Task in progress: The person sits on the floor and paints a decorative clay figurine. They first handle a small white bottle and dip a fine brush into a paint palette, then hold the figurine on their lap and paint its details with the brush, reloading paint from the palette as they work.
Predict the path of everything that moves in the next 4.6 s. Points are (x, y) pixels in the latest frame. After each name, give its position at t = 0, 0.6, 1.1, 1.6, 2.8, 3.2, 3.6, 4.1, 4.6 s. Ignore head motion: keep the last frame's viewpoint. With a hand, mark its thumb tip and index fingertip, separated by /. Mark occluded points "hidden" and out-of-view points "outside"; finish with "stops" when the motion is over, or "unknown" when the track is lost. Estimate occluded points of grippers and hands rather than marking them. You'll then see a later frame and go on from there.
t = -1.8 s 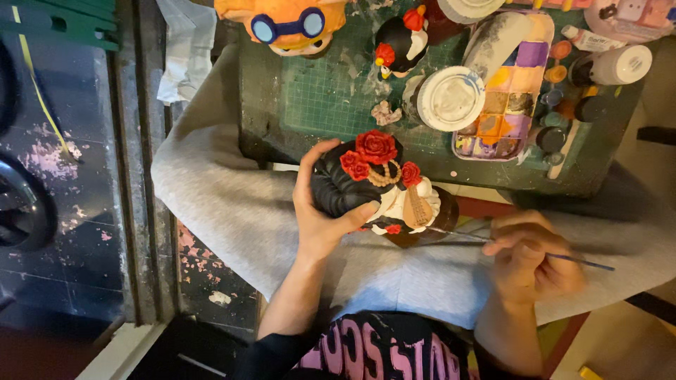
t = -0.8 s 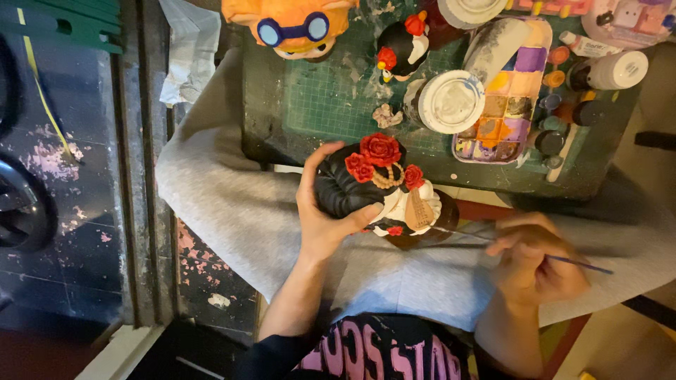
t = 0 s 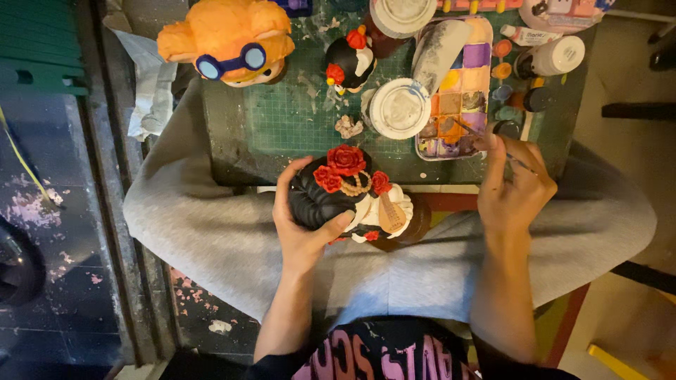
fine blue-handled paintbrush: (496, 148) (498, 152) (500, 146) (501, 152) (480, 241) (489, 237) (479, 242) (490, 240) (484, 252)
right hand: (498, 138)/(490, 140) (495, 137)/(485, 145) (502, 137)/(490, 138) (502, 138)/(495, 143) (493, 243)/(476, 235) (504, 236)/(485, 227) (488, 241)/(477, 231) (501, 238)/(483, 235) (514, 261)/(486, 247)

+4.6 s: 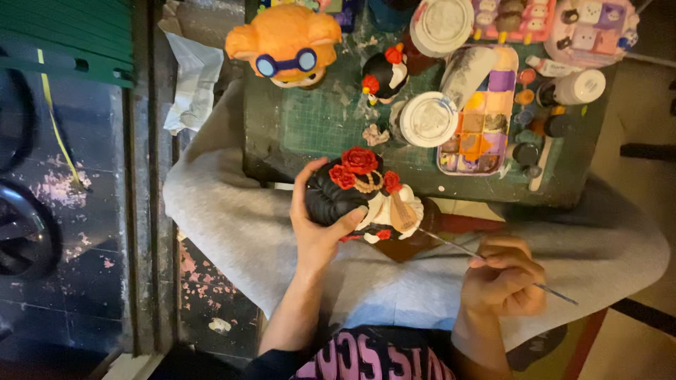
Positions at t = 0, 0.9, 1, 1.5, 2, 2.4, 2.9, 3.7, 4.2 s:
fine blue-handled paintbrush: (496, 265) (487, 259) (487, 262) (476, 267) (484, 265) (485, 268) (488, 269) (489, 263) (493, 264)
right hand: (526, 274)/(499, 261) (505, 263)/(484, 249) (505, 264)/(487, 254) (490, 273)/(472, 258) (495, 276)/(480, 253) (496, 274)/(479, 258) (498, 277)/(482, 257) (506, 269)/(487, 253) (510, 275)/(491, 255)

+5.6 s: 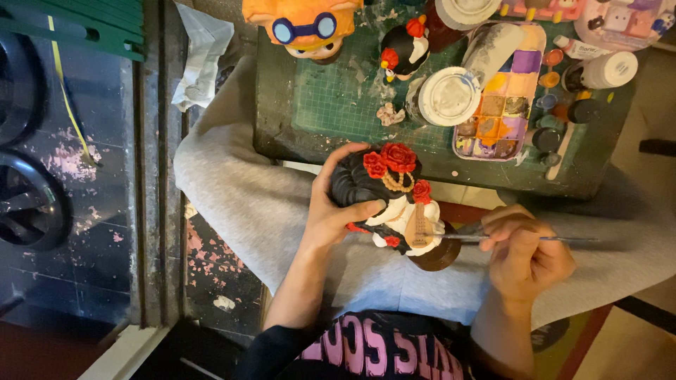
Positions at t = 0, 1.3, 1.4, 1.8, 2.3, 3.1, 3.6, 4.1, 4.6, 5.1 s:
right hand: (529, 233)/(500, 238) (539, 227)/(513, 233) (536, 230)/(509, 233) (539, 228)/(507, 235) (543, 229)/(509, 235) (539, 238)/(512, 239) (535, 227)/(508, 230) (528, 225)/(502, 228) (534, 236)/(508, 228) (558, 243)/(522, 239)

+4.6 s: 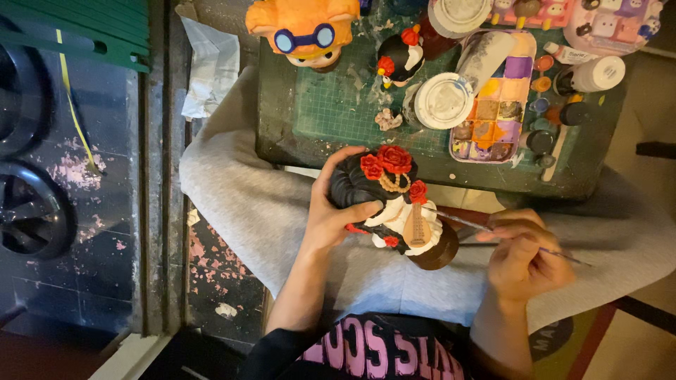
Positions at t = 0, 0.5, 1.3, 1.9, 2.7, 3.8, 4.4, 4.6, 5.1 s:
black-haired clay figurine with red roses: (388, 204) (385, 201) (371, 218) (371, 221) (374, 223) (379, 225) (373, 205) (374, 198) (375, 197)
fine blue-handled paintbrush: (507, 235) (523, 240) (511, 315) (500, 318) (510, 319) (500, 316) (535, 285) (529, 271) (502, 258)
left hand: (379, 209)/(362, 148) (387, 213)/(363, 149) (412, 254)/(347, 195) (414, 257)/(346, 198) (416, 259)/(349, 200) (419, 261)/(356, 204) (409, 236)/(354, 169) (404, 224)/(355, 162) (408, 224)/(359, 161)
right hand: (530, 235)/(505, 227) (553, 241)/(519, 239) (518, 324)/(511, 301) (494, 309)/(489, 290) (504, 318)/(496, 290) (477, 305)/(477, 280) (562, 300)/(541, 268) (520, 267)/(519, 250) (477, 245)/(486, 237)

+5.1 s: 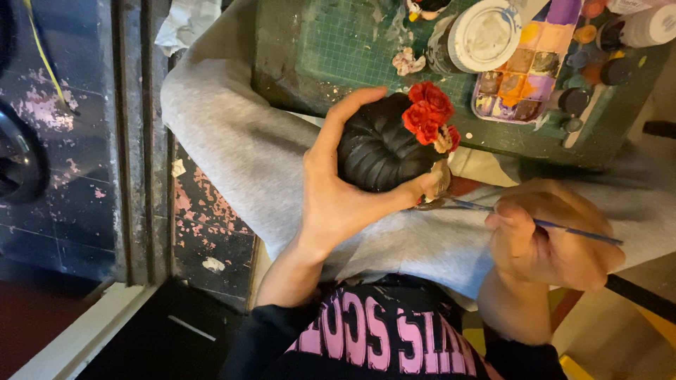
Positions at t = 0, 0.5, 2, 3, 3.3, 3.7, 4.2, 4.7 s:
black-haired clay figurine with red roses: (395, 145) (393, 145) (415, 164) (417, 162) (417, 162) (416, 163) (414, 166) (396, 203)
fine blue-handled paintbrush: (532, 221) (532, 225) (523, 279) (532, 290) (527, 288) (545, 284) (548, 280) (545, 296)
left hand: (429, 178)/(381, 100) (425, 177)/(377, 99) (371, 145)/(365, 101) (370, 143)/(365, 100) (370, 142)/(366, 99) (370, 143)/(366, 100) (369, 161)/(362, 100) (361, 251)/(305, 163)
right hand: (510, 204)/(512, 198) (510, 202)/(514, 203) (535, 303)/(535, 270) (528, 307)/(532, 275) (528, 320)/(525, 281) (562, 307)/(555, 269) (598, 327)/(576, 284) (629, 339)/(578, 296)

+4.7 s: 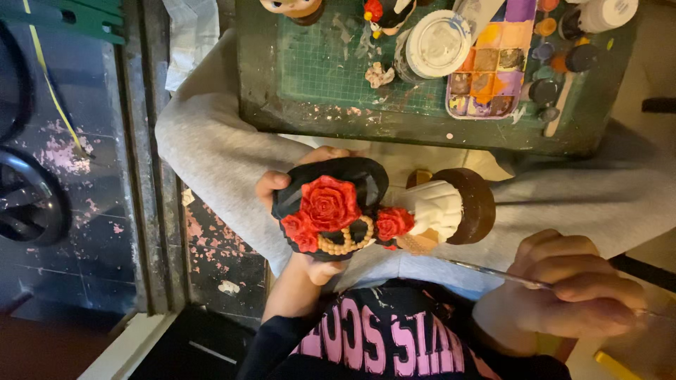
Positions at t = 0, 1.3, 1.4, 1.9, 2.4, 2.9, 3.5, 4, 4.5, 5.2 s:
black-haired clay figurine with red roses: (375, 208) (376, 206) (376, 206) (376, 203) (377, 200) (377, 197) (375, 172) stops
fine blue-handled paintbrush: (539, 285) (539, 282) (532, 284) (540, 286) (542, 264) (546, 265) (547, 254) stops
left hand: (346, 257)/(287, 179) (349, 260)/(290, 173) (349, 260)/(290, 173) (349, 255)/(292, 169) (349, 256)/(294, 166) (348, 245)/(298, 157) (348, 194)/(310, 121) (348, 194)/(312, 122) (345, 195)/(307, 122) (345, 201)/(307, 123)
right hand: (624, 320)/(572, 282) (598, 314)/(557, 281) (582, 315)/(557, 279) (601, 327)/(562, 281) (600, 294)/(569, 263) (612, 287)/(574, 256) (582, 263)/(556, 245) (577, 267)/(549, 246) (567, 270)/(539, 250) (572, 271)/(545, 245)

